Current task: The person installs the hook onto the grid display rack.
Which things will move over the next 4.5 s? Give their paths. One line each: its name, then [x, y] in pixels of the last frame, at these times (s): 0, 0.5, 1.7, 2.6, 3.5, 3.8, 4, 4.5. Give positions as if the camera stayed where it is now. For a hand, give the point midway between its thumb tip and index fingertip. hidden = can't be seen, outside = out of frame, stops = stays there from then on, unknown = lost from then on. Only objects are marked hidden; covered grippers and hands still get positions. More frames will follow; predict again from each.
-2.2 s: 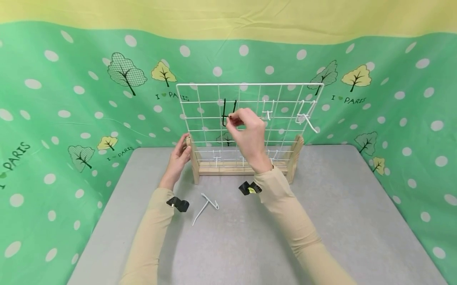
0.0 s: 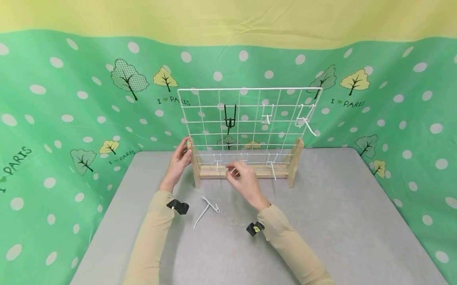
long white metal hook: [208, 207] [208, 207] [207, 207] [212, 205] [216, 201] [217, 202] [221, 203] [222, 199]
right hand: [225, 171] [220, 182] [205, 214] [210, 217] [219, 206] [220, 202] [220, 200] [222, 198]

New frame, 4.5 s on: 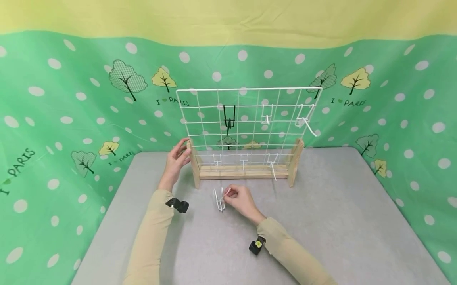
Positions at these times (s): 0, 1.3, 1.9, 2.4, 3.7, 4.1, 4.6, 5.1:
long white metal hook: [221, 199] [219, 180] [213, 165] [205, 157] [194, 137] [193, 128] [191, 120] [191, 116]
right hand: [221, 198] [222, 182] [216, 167] [208, 156] [194, 138] [192, 129] [189, 122] [189, 116]

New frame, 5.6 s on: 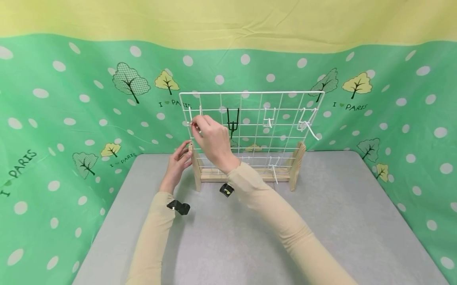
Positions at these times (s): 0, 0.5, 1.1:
right hand: [189, 124] [189, 132] [192, 141]

